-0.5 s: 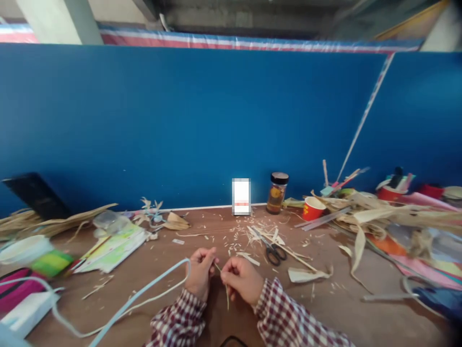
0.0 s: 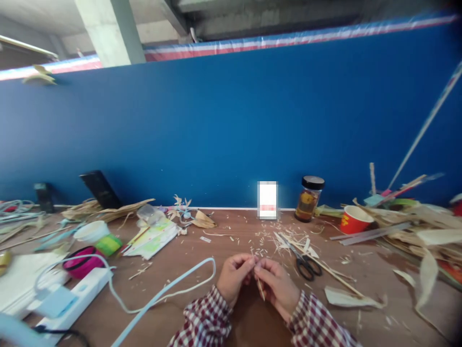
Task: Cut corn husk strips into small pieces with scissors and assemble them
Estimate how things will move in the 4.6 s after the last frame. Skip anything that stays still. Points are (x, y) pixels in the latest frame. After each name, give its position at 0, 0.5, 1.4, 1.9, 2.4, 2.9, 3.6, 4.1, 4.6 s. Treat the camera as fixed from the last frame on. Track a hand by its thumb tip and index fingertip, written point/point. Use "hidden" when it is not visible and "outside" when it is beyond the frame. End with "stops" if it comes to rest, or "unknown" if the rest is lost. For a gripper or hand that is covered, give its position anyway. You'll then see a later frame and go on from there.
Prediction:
thin corn husk strip: (258, 279) (253, 278) (262, 276) (266, 275) (265, 271) (265, 267) (264, 259) (266, 256) (265, 265)
left hand: (255, 259)/(258, 262) (250, 255)/(250, 262) (259, 265)/(256, 269) (267, 280)/(268, 285) (261, 271)/(263, 279) (258, 266)/(261, 275) (252, 255)/(250, 263) (252, 254)/(252, 260) (261, 265)/(267, 267)
right hand: (253, 264)/(257, 274) (249, 269)/(250, 278) (263, 274)/(278, 290) (271, 271)/(271, 291) (274, 264)/(272, 280) (275, 261)/(269, 266) (281, 253)/(276, 264) (295, 244)/(290, 262) (270, 262)/(267, 281)

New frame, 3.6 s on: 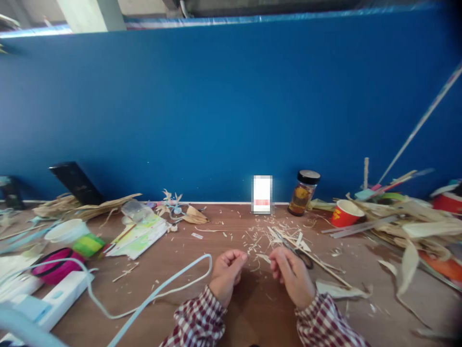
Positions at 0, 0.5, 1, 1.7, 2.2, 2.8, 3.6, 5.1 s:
thin corn husk strip: (258, 256) (261, 253) (259, 262) (254, 265) (258, 267) (251, 264) (258, 262) (259, 262)
left hand: (247, 253)/(245, 261) (247, 252)/(247, 257) (256, 263)/(262, 264) (249, 258)/(251, 269) (246, 256)/(246, 276) (239, 251)/(240, 273) (255, 268)/(259, 263) (251, 264)/(257, 264)
right hand: (276, 251)/(271, 261) (291, 240)/(285, 258) (265, 260)/(262, 279) (259, 266)/(254, 276) (258, 268)/(255, 269) (260, 267)/(257, 265) (264, 264)/(260, 264) (267, 261)/(265, 266)

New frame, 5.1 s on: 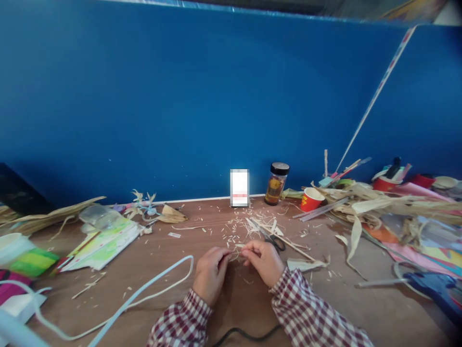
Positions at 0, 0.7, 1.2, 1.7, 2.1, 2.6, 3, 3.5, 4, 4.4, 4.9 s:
left hand: (229, 255)/(235, 254) (237, 256)/(239, 254) (235, 258)/(242, 248) (236, 262)/(245, 252) (234, 259)/(240, 256) (230, 257)/(238, 257) (236, 259)/(240, 257) (234, 257)/(238, 256) (236, 255)/(237, 261) (236, 257)/(237, 262) (236, 258)/(239, 255)
right hand: (243, 250)/(242, 254) (241, 252)/(240, 257) (240, 252)/(234, 256) (240, 253)/(238, 258) (241, 253)/(240, 258) (240, 258)/(238, 262) (244, 251)/(243, 256) (243, 257)/(240, 261) (240, 255)/(237, 257) stops

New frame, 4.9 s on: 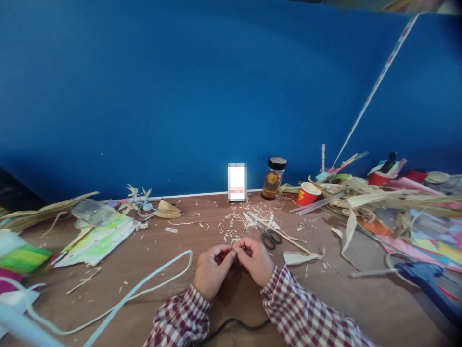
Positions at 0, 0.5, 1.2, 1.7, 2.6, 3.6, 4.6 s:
left hand: (233, 252)/(236, 249) (233, 252)/(234, 253) (232, 249)/(232, 251) (223, 242)/(220, 245) (230, 252)/(234, 246) (228, 253)/(233, 249) (233, 252)/(236, 251)
right hand: (235, 248)/(234, 252) (234, 250)/(233, 254) (236, 246)/(235, 251) (241, 240)/(241, 248) (240, 245)/(235, 249) (237, 252)/(231, 247) (238, 248)/(235, 250)

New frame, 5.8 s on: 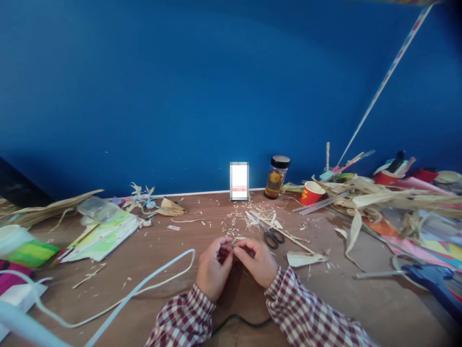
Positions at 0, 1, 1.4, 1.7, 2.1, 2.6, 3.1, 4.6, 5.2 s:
left hand: (234, 252)/(232, 240) (235, 251)/(239, 247) (233, 249)/(234, 243) (232, 247)/(229, 240) (232, 249)/(231, 245) (236, 251)/(237, 248) (233, 247)/(236, 253) (232, 248)/(233, 248) (227, 242)/(226, 241)

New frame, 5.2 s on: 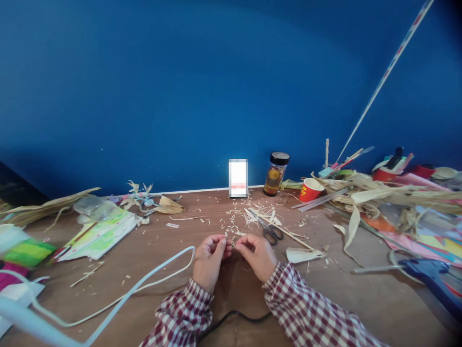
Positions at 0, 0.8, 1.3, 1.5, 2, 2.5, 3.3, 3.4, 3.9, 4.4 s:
left hand: (226, 239)/(225, 238) (226, 238)/(221, 236) (224, 239)/(222, 235) (231, 245)/(230, 233) (231, 247)/(237, 244) (228, 245)/(232, 242) stops
right hand: (238, 245)/(236, 249) (242, 246)/(239, 248) (243, 244)/(241, 247) (243, 241)/(240, 244) (243, 241)/(239, 244) (246, 239)/(240, 237) (241, 243)/(236, 239) (241, 242)/(237, 236) (243, 239)/(241, 243) (237, 242)/(233, 245)

